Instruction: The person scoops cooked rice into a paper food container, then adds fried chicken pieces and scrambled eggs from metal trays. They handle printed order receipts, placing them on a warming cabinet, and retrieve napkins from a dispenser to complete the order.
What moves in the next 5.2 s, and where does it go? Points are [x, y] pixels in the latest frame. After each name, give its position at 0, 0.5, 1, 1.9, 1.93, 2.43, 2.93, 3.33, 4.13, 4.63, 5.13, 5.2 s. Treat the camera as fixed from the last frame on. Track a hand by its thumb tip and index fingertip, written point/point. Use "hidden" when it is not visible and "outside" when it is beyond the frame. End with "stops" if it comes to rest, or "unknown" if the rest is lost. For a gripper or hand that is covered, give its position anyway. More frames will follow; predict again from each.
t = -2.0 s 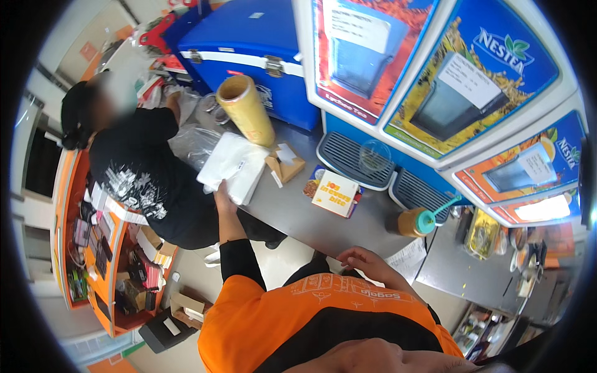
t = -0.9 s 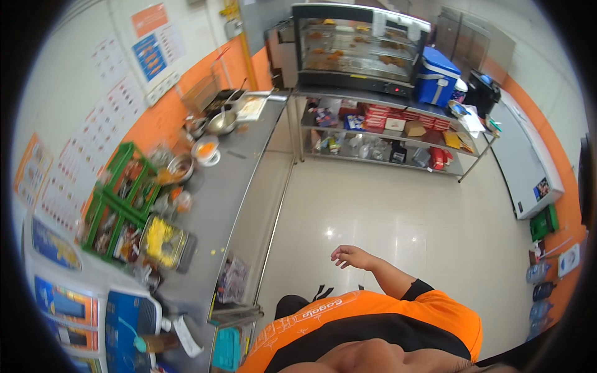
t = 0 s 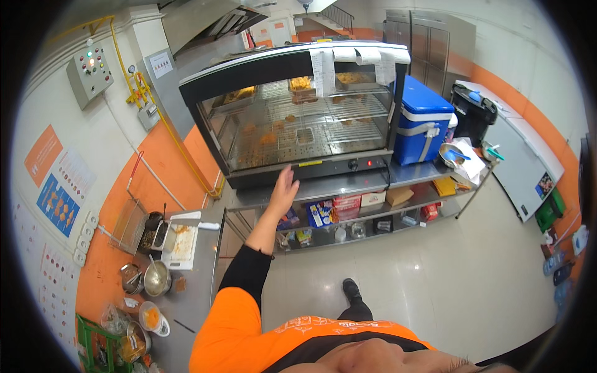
long printed order receipt: [323, 73] [322, 68] [302, 123] outside outside outside outside outside outside hidden hidden hidden
left hand: [296, 186]/[288, 168] [328, 89]/[304, 76] [301, 148]/[288, 131] outside outside outside outside outside [331, 364]/[328, 360] [351, 312]/[346, 307] [398, 211]/[392, 202] [400, 207]/[396, 199]
right hand: [386, 327]/[383, 332] [389, 245]/[387, 248] [376, 263]/[377, 266] [203, 369]/[196, 367] [198, 371]/[190, 369] outside [240, 372]/outside [375, 345]/[373, 343] [425, 326]/[430, 328] [424, 327]/[425, 330] [419, 213]/[419, 215] [411, 201]/[413, 200]

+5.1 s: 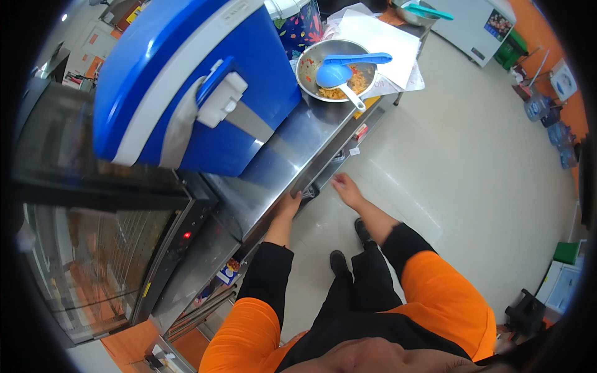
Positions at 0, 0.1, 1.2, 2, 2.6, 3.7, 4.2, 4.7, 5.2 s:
brown paper food container: hidden hidden hidden [373, 215] [351, 113] [325, 25] [314, 11] [318, 4] [326, 40]
white rice cooker lid: [285, 6] [285, 6] [285, 6] [285, 6] outside outside stops
blue plastic rice scoop: hidden hidden hidden hidden outside hidden outside outside [267, 19]
left hand: [299, 194]/[285, 183] [298, 186]/[287, 175] [298, 189]/[291, 171] [357, 229]/[335, 209] [276, 137]/[324, 112] [306, 77]/[323, 59] [288, 60]/[311, 40] [295, 59]/[319, 36] [304, 96]/[324, 74]
right hand: [331, 181]/[335, 175] [308, 169]/[311, 162] [303, 170]/[301, 171] [389, 219]/[387, 226] outside outside outside outside [283, 10]/[275, 12]

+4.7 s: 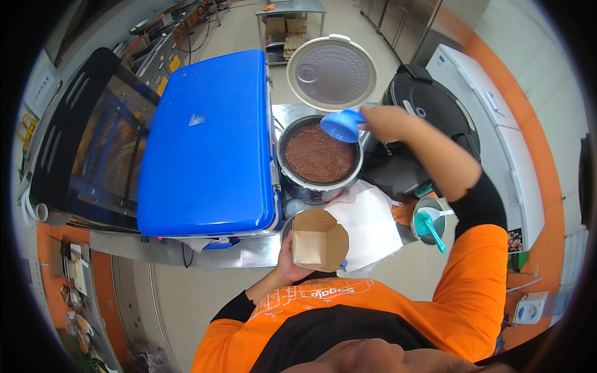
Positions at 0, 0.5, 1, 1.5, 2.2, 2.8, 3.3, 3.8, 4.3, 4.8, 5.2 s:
brown paper food container: [316, 242] [308, 254] [308, 250] [311, 243] [329, 196] [322, 229] [312, 240] [314, 239] [316, 214] [330, 203] [326, 210]
blue plastic rice scoop: [341, 125] [320, 154] [315, 162] [310, 160] [333, 176] [328, 124] [325, 145] [315, 164] [332, 141] [336, 185] [335, 216]
left hand: [291, 227]/[321, 225] [280, 244]/[306, 238] [276, 241]/[303, 235] [280, 236]/[307, 231] [293, 186]/[326, 176] [291, 216]/[318, 209] [280, 230]/[305, 222] [283, 228]/[308, 222] [284, 208]/[315, 199] [293, 192]/[331, 183] [290, 201]/[326, 190]
right hand: [366, 128]/[365, 116] [338, 156]/[334, 147] [338, 167]/[336, 164] [327, 163]/[331, 165] [374, 179]/[353, 149] [351, 128]/[340, 108] [339, 145]/[337, 130] [339, 170]/[338, 164] [354, 149]/[345, 147] [379, 192]/[360, 159] [379, 216]/[350, 188]

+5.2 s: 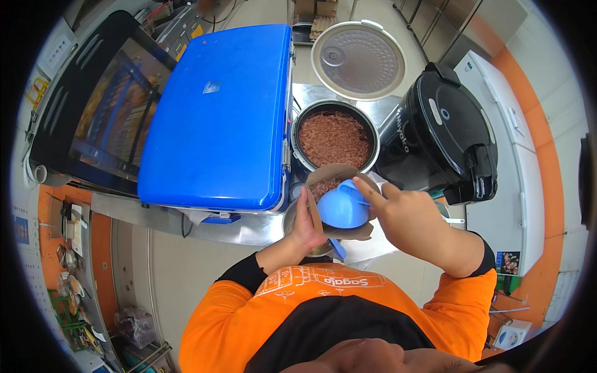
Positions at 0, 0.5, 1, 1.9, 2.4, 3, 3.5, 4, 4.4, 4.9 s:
brown paper food container: [334, 198] [341, 192] [317, 231] [241, 279] [155, 340] [103, 334] [86, 320] [80, 328] stops
white rice cooker lid: [357, 61] [357, 61] [357, 61] [372, 130] hidden hidden hidden hidden hidden hidden
blue plastic rice scoop: [343, 206] [360, 200] [460, 108] hidden hidden hidden hidden hidden hidden hidden
left hand: [299, 184]/[337, 178] [304, 177]/[343, 171] [289, 210]/[321, 205] [229, 256]/[253, 237] [168, 319]/[166, 296] [117, 326]/[115, 312] [128, 359]/[131, 352] [112, 359]/[113, 355] [85, 340]/[86, 337] [85, 337]/[85, 335]
right hand: [388, 213]/[363, 179] [403, 205]/[382, 170] [468, 116]/[473, 97] [362, 143]/[365, 124] [248, 127]/[256, 103] [109, 305]/[113, 302] [93, 304]/[94, 298] [88, 309]/[90, 303] [82, 338]/[81, 337] [80, 332]/[79, 330]

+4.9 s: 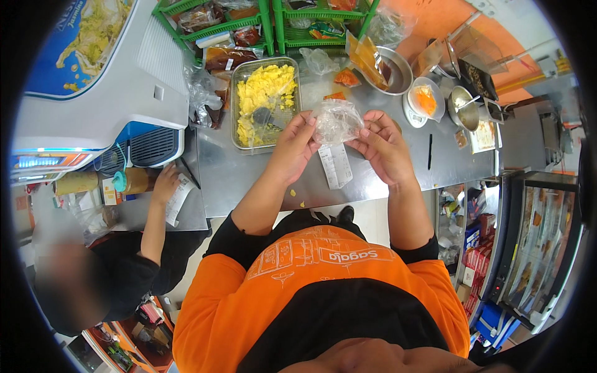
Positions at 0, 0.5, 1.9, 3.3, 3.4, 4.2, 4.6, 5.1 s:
left hand: [313, 118]/[318, 115] [308, 136]/[328, 133] [328, 162]/[328, 159] [398, 201]/[403, 203] [402, 199]/[409, 203] [391, 213]/[389, 203] [426, 201]/[421, 197] [467, 196]/[463, 195]
right hand: [366, 130]/[359, 118] [368, 137]/[348, 131] [389, 123]/[334, 105] [464, 159]/[431, 121] [465, 165]/[430, 129] [497, 220]/[506, 211] [534, 190]/[543, 184] [516, 308]/[514, 317]

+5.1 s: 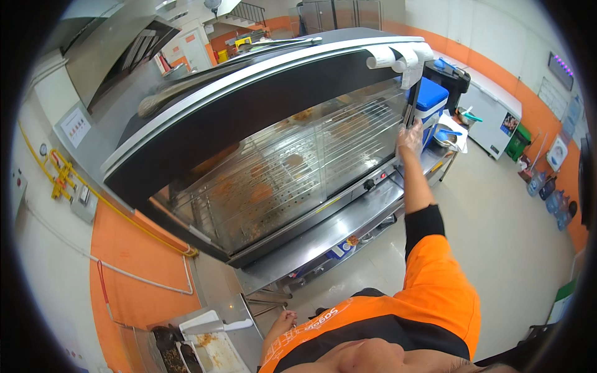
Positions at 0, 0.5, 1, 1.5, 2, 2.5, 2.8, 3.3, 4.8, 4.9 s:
sliding glass cabinet door: [359, 135] [359, 135] [359, 135] [359, 135] [359, 135] [359, 137] [348, 141] [273, 174] [282, 177] [282, 177]
left hand: [293, 313]/[295, 312] [312, 306]/[309, 305] [342, 303]/[338, 300] [348, 309]/[339, 307] [354, 266]/[350, 265] [379, 200]/[378, 196] [363, 237]/[362, 234] [342, 272]/[339, 268] [344, 288]/[339, 285] [345, 288]/[340, 284]
right hand: [401, 126]/[414, 117] [400, 132]/[401, 121] [395, 145]/[394, 135] [391, 139]/[394, 134] [401, 128]/[404, 127] [397, 136]/[399, 136] [384, 144]/[386, 144] [326, 179]/[326, 179] [340, 107]/[338, 100] [348, 104]/[347, 97]

